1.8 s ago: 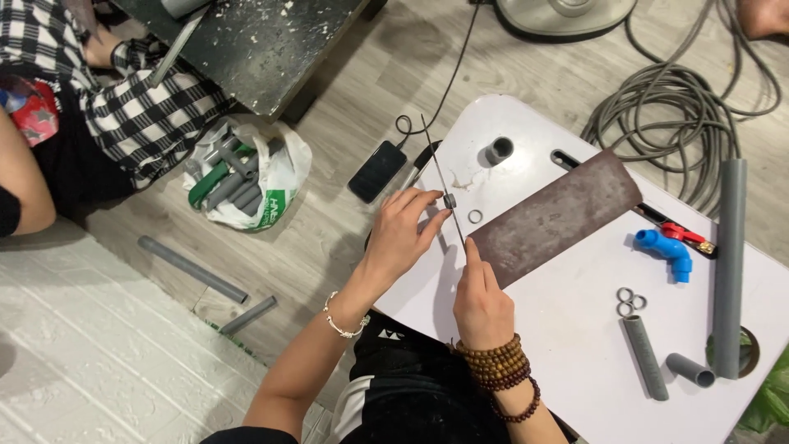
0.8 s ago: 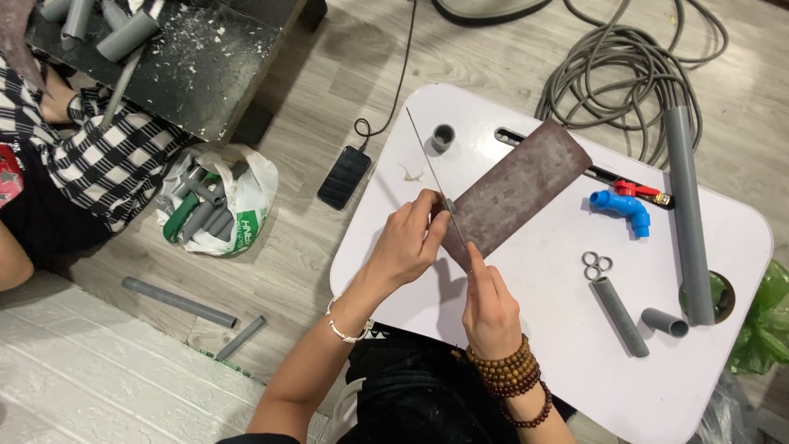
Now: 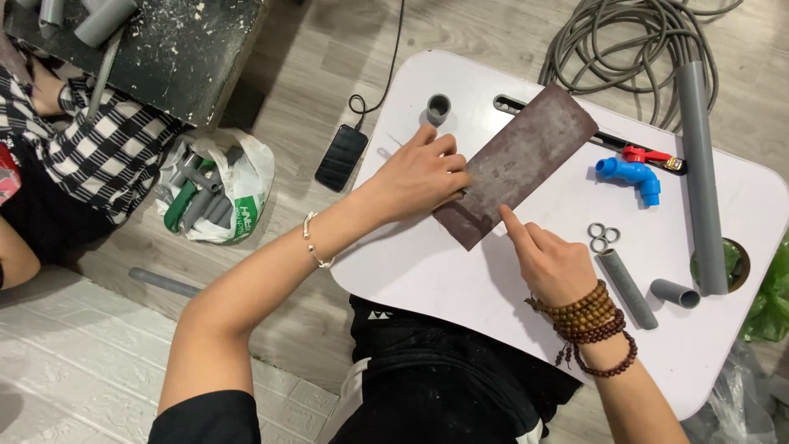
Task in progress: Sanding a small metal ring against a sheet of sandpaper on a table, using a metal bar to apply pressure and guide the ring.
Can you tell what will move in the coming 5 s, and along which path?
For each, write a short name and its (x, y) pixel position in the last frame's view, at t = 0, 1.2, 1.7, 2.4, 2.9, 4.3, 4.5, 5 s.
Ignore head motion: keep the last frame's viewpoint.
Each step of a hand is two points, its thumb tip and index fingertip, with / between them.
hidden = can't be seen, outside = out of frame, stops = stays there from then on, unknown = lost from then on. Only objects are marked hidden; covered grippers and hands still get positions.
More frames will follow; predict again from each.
thin metal hacksaw blade: (454, 192) (468, 181) (488, 173) (484, 164) (489, 175) (505, 222) (500, 195) (510, 178)
left hand: (457, 194)/(457, 180) (481, 192)/(474, 196) (508, 173)/(497, 182) (507, 167)/(489, 174) (517, 186)/(506, 189) (495, 217)/(494, 220) (488, 207)/(488, 215) (493, 203)/(498, 204)
right hand: (518, 233)/(503, 211) (549, 259)/(509, 219) (530, 261)/(518, 217) (529, 253)/(517, 212) (539, 257)/(525, 219) (512, 314)/(504, 262) (483, 306)/(495, 255) (486, 286)/(499, 240)

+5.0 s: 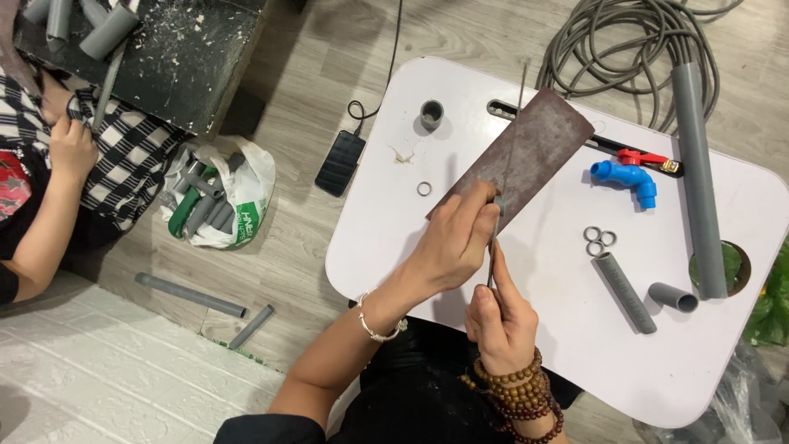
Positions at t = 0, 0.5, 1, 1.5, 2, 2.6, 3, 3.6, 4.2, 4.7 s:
thin metal hacksaw blade: (507, 183) (480, 166) (488, 169) (482, 166) (487, 165) (497, 159) (494, 160) (498, 163) (494, 164) (503, 165)
small grey ring: (497, 202) (479, 185) (484, 195) (482, 185) (489, 184) (501, 184) (499, 183) (501, 192) (497, 185) (500, 204)
left hand: (489, 208)/(495, 209) (478, 188)/(482, 195) (479, 196)/(483, 205) (478, 188)/(480, 198) (484, 182)/(484, 194) (497, 179)/(495, 192) (495, 185)/(495, 195) (496, 185)/(494, 201) (491, 181)/(488, 198) (493, 201)/(493, 213)
right hand: (483, 290)/(496, 244) (480, 262)/(481, 223) (485, 252)/(485, 214) (482, 260)/(482, 221) (487, 262)/(485, 223) (494, 251)/(490, 213) (496, 252)/(493, 215) (502, 242)/(496, 205) (497, 234)/(488, 198) (498, 264)/(490, 221)

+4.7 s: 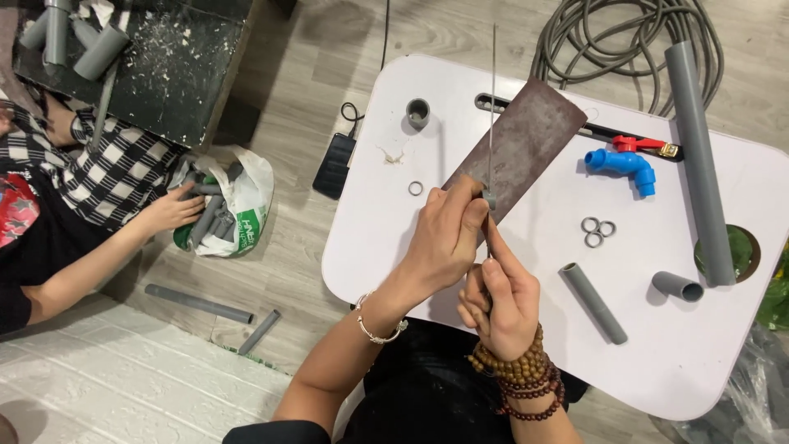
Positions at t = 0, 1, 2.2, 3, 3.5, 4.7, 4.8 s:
thin metal hacksaw blade: (491, 160) (445, 139) (410, 146) (410, 139) (412, 129) (411, 147) (414, 147)
small grey ring: (488, 201) (469, 186) (449, 175) (446, 168) (466, 179) (439, 162) (440, 161)
left hand: (479, 199)/(483, 210) (477, 194)/(473, 168) (447, 178)/(447, 205) (450, 168)/(448, 174) (468, 181)/(467, 190) (439, 158)/(440, 166) (442, 161)/(443, 169)
right hand: (490, 262)/(481, 219) (493, 226)/(503, 188) (481, 218)/(484, 187) (480, 214)/(487, 185) (481, 208)/(486, 180) (483, 224)/(484, 195) (486, 223)/(489, 195)

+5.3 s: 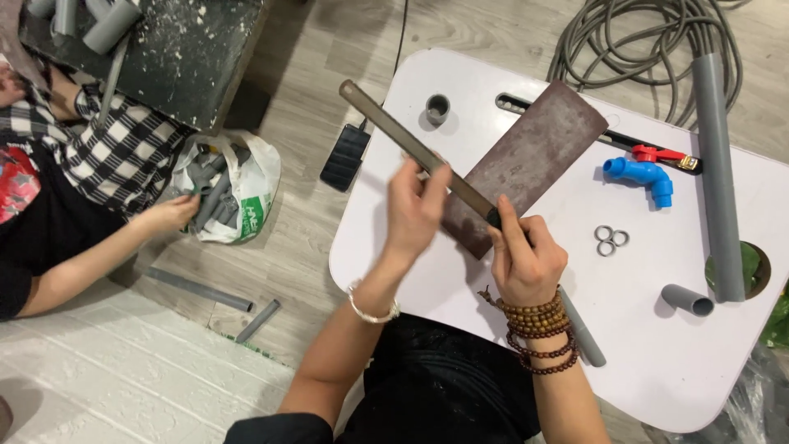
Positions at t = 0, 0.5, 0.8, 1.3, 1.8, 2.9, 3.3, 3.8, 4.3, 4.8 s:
thin metal hacksaw blade: (422, 154) (427, 147) (434, 148) (434, 167) (430, 168) (429, 157) (430, 148) (434, 143) (431, 148) (400, 196)
small grey ring: (441, 166) (451, 170) (458, 172) (416, 144) (424, 156) (437, 160) (459, 177) (474, 185) (481, 199) (475, 254)
left hand: (447, 169)/(446, 176) (456, 170)/(459, 175) (464, 176)/(466, 181) (422, 151)/(424, 142) (427, 161)/(429, 162) (440, 168)/(446, 171) (464, 182)/(464, 189) (474, 190)/(473, 206) (479, 202)/(474, 215) (489, 269)/(495, 250)
right hand: (495, 227)/(502, 199) (493, 231)/(496, 204) (497, 232)/(502, 205) (497, 245)/(504, 220) (496, 242)/(501, 215) (497, 235)/(506, 208) (495, 228)/(502, 201) (498, 223)/(505, 197) (499, 232)/(506, 205) (497, 265)/(514, 257)

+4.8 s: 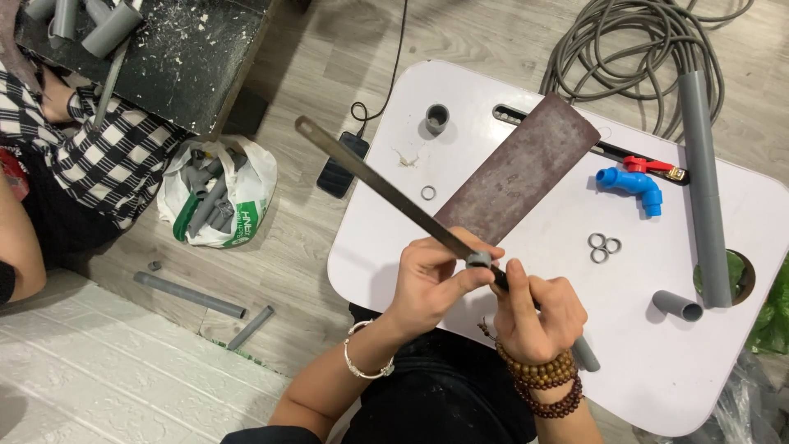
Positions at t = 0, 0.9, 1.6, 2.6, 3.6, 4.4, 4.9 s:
thin metal hacksaw blade: (403, 203) (430, 195) (444, 193) (440, 255) (444, 206) (448, 179) (471, 168)
small grey ring: (478, 260) (435, 192) (432, 173) (487, 288) (448, 201) (461, 178) (484, 184)
left hand: (493, 275)/(497, 257) (434, 191)/(454, 191) (438, 167)/(451, 188) (497, 305)/(509, 285) (461, 205)/(466, 204) (475, 179)/(479, 193) (495, 185)/(495, 200)
right hand: (498, 271)/(516, 264) (498, 271)/(512, 246) (507, 263)/(520, 238) (509, 299)/(501, 282) (470, 273)/(475, 291) (463, 249)/(466, 268) (478, 236)/(478, 249)

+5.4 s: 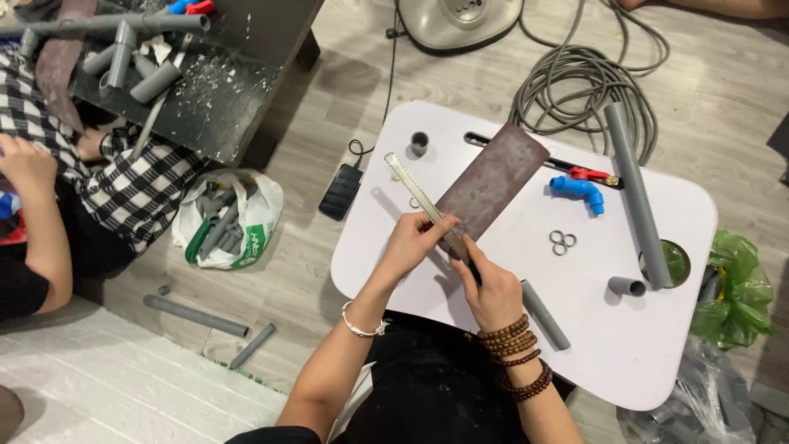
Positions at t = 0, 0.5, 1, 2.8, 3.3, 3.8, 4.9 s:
thin metal hacksaw blade: (434, 215) (413, 199) (417, 190) hidden hidden (430, 191) hidden
small grey ring: (448, 217) (428, 202) hidden hidden hidden (399, 193) hidden
left hand: (462, 218)/(462, 228) (434, 203)/(436, 230) (429, 196)/(435, 218) unknown
right hand: (454, 263)/(464, 240) (444, 245)/(449, 220) (449, 238)/(456, 210) (447, 251)/(439, 217) (461, 234)/(437, 217) (463, 237)/(440, 223) (441, 242)/(425, 224)

